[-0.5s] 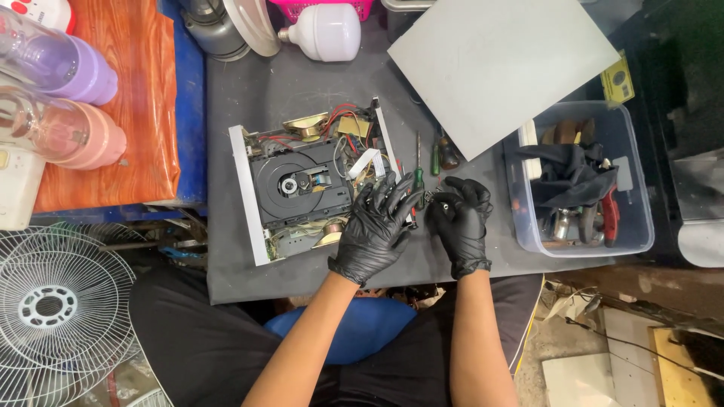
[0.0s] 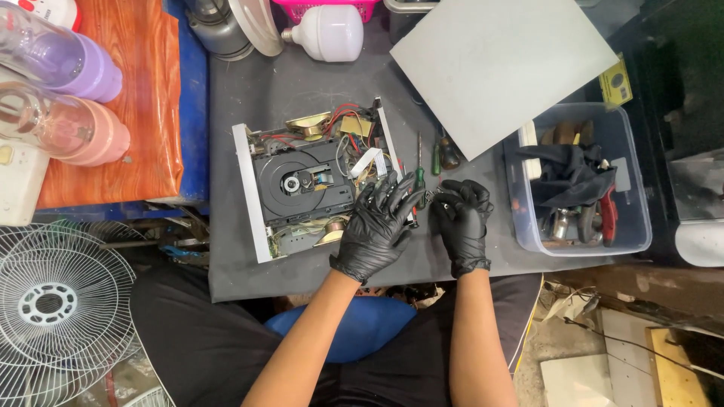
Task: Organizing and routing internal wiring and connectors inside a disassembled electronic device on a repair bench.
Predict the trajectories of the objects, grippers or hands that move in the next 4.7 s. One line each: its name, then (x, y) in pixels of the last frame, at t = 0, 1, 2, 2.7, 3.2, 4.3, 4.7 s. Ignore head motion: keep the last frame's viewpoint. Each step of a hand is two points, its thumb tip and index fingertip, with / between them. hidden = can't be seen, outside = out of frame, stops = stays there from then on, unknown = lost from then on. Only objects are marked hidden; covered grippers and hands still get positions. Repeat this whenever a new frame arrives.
left hand: (406, 233)/(423, 190) (406, 233)/(422, 192) (406, 231)/(422, 189) (406, 232)/(419, 192) (412, 226)/(410, 175) (277, 185)/(227, 165) (266, 182)/(220, 164)
right hand: (436, 203)/(437, 202) (430, 198)/(428, 186) (432, 187)/(445, 179) (433, 189)/(444, 183) (421, 186)/(431, 182) (327, 193)/(326, 193) (310, 200)/(309, 201)

